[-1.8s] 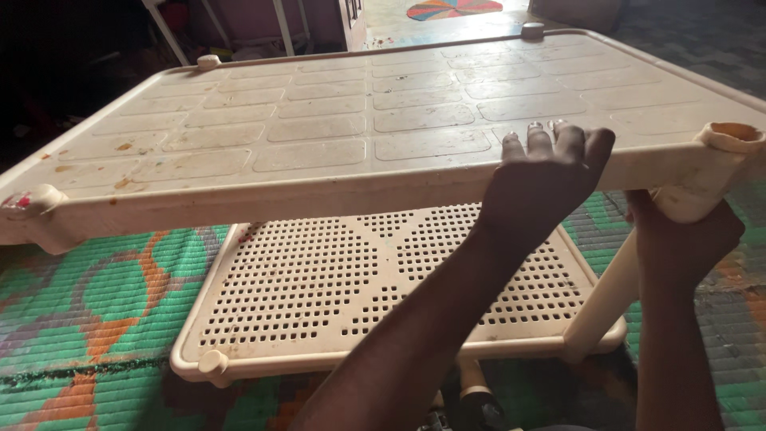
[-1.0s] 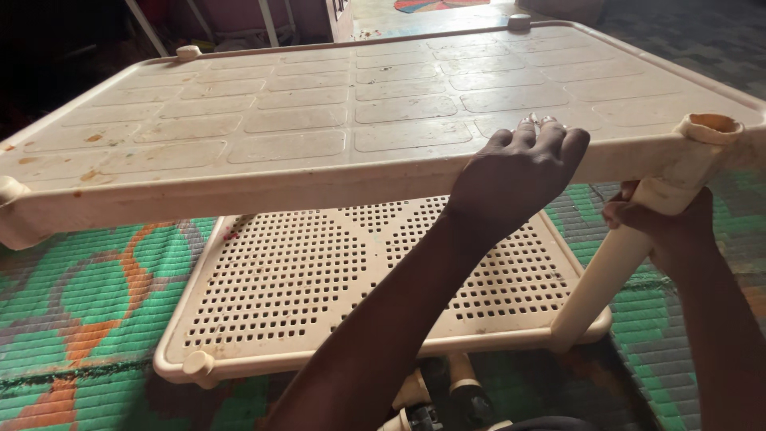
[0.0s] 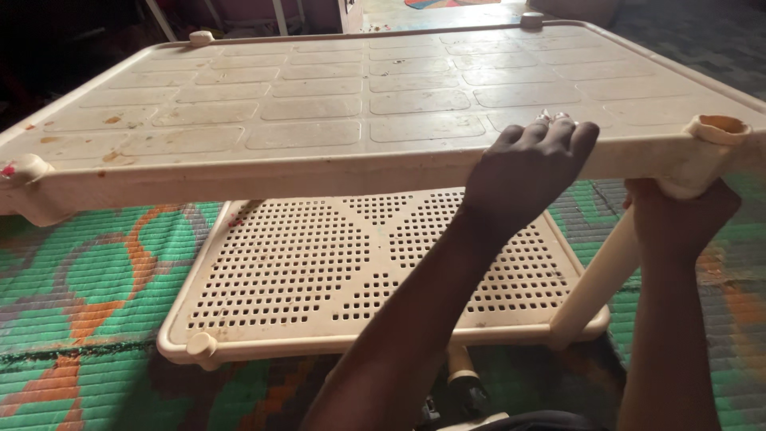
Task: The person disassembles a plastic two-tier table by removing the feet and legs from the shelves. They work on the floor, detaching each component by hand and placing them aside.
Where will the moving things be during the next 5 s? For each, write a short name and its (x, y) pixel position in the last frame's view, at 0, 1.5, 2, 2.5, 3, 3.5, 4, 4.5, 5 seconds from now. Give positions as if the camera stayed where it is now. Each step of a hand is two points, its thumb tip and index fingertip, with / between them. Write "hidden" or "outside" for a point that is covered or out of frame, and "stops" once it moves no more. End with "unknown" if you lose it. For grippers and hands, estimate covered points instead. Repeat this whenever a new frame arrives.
solid cream plastic shelf: (366, 96) (372, 97) (371, 90) (373, 93) (371, 96) (373, 95) (373, 91) (374, 82) (376, 84)
left hand: (573, 151)/(573, 132) (568, 154)/(572, 137) (571, 155)/(578, 135) (573, 151)/(576, 134) (574, 154)/(578, 135) (573, 159)/(581, 135) (569, 161)/(584, 132) (581, 157)/(586, 138) (581, 162)/(591, 140)
right hand: (629, 175)/(650, 169) (616, 200)/(632, 196) (618, 209)/(633, 196) (629, 177)/(676, 172) (628, 186)/(648, 171) (628, 194)/(647, 175) (625, 196)/(642, 176) (628, 184)/(652, 167) (635, 207)/(648, 180)

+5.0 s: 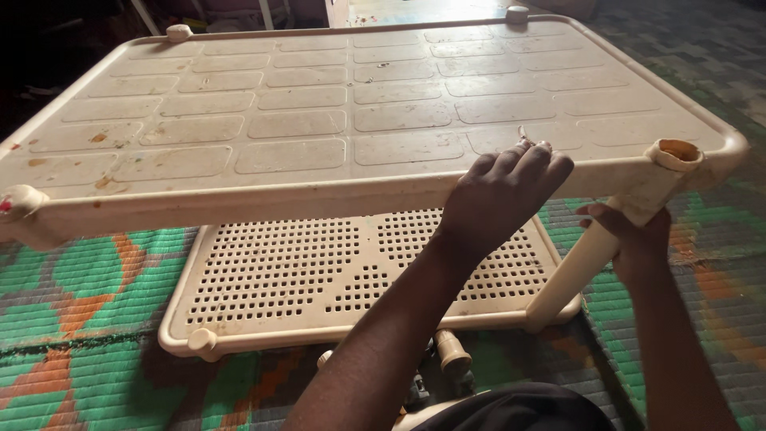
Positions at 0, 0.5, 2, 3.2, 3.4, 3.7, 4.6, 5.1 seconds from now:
cream plastic tube leg: (584, 261) (579, 265) (584, 262) (570, 278) (570, 278) (572, 276) (589, 257) (591, 248)
right hand: (596, 212)/(608, 188) (592, 204)/(626, 192) (599, 206)/(613, 187) (586, 218)/(618, 210) (586, 219)/(615, 211) (584, 219)/(614, 212) (599, 213)/(608, 195) (597, 207)/(605, 190)

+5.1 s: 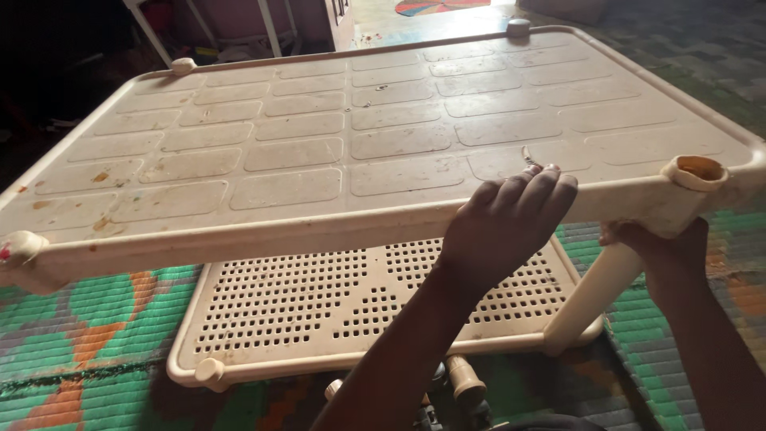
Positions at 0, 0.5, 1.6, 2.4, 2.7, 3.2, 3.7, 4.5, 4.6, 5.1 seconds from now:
cream plastic tube leg: (606, 279) (623, 265) (632, 256) (623, 287) (623, 287) (599, 292) (595, 288) (606, 291) (606, 289) (610, 286)
solid cream plastic shelf: (348, 129) (350, 128) (355, 134) (359, 141) (354, 140) stops
left hand: (551, 198)/(560, 178) (580, 299)/(587, 235) (695, 252)/(671, 199) (520, 249)/(527, 203) (476, 222)/(469, 175) (461, 201)/(469, 179) (456, 201)/(466, 180) (450, 209)/(468, 184) stops
right hand: (611, 229)/(620, 210) (706, 189)/(713, 188) (651, 140)/(662, 159) outside/(747, 165) (665, 250)/(730, 233) (622, 205)/(645, 206) (613, 215)/(671, 193) (616, 232)/(624, 218) (617, 235)/(626, 218) (619, 244)/(625, 228)

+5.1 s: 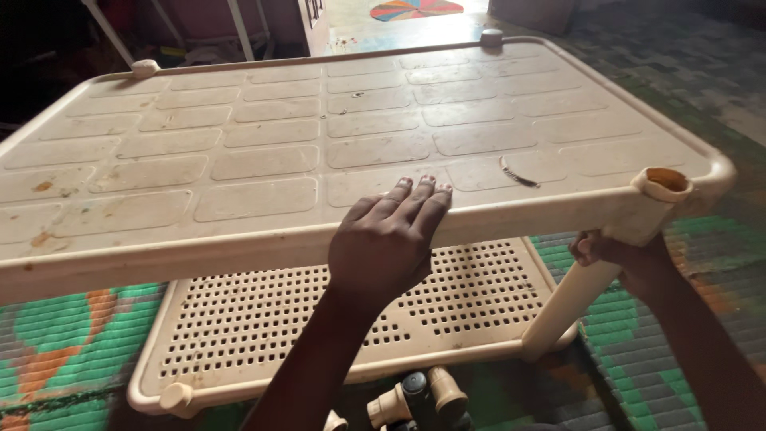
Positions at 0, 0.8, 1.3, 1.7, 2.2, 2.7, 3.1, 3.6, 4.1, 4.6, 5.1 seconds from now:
cream plastic tube leg: (582, 287) (576, 297) (581, 296) (581, 290) (591, 290) (586, 286) (570, 302) (584, 291) (589, 285) (587, 282) (582, 288)
left hand: (427, 212)/(443, 189) (540, 193)/(543, 163) (542, 191)/(540, 165) (536, 192)/(538, 165) (530, 195)/(539, 166) (538, 192)/(537, 166) (536, 193)/(535, 168) (534, 198)/(541, 166) stops
right hand: (589, 245)/(594, 230) (593, 206)/(623, 207) (591, 213)/(606, 207) (590, 217)/(605, 204) (594, 229)/(601, 199) (594, 224)/(601, 203) (581, 209)/(614, 209) (584, 231)/(596, 222) (584, 241)/(596, 214) (581, 242)/(593, 224) (584, 228)/(626, 215)

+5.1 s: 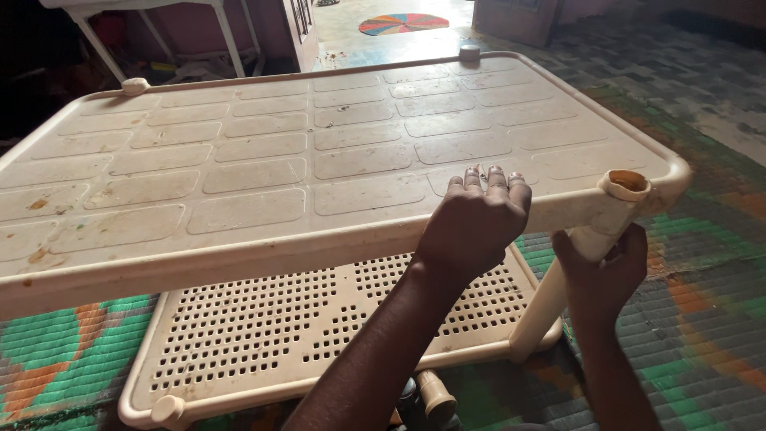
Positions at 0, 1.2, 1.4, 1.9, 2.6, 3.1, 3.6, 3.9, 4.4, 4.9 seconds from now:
right hand: (557, 234)/(594, 221) (552, 249)/(562, 238) (551, 248)/(563, 238) (545, 229)/(579, 216) (548, 235)/(564, 229) (547, 239)/(561, 230) (551, 256)/(561, 231) (549, 253)/(559, 229) (546, 243)/(570, 213) (549, 229)/(564, 219)

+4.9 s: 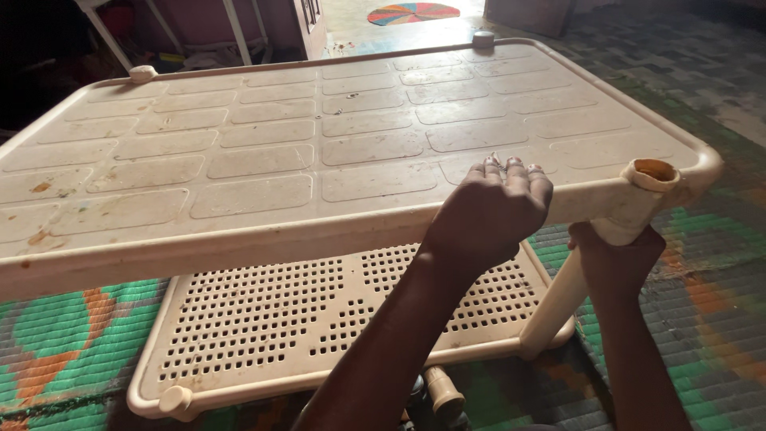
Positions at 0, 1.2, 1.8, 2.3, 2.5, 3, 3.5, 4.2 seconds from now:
right hand: (573, 223)/(589, 212) (574, 238)/(585, 220) (570, 205)/(614, 198) (569, 206)/(590, 208) (567, 208)/(587, 213) (572, 223)/(588, 213) (571, 237)/(583, 223) (570, 216)/(600, 208)

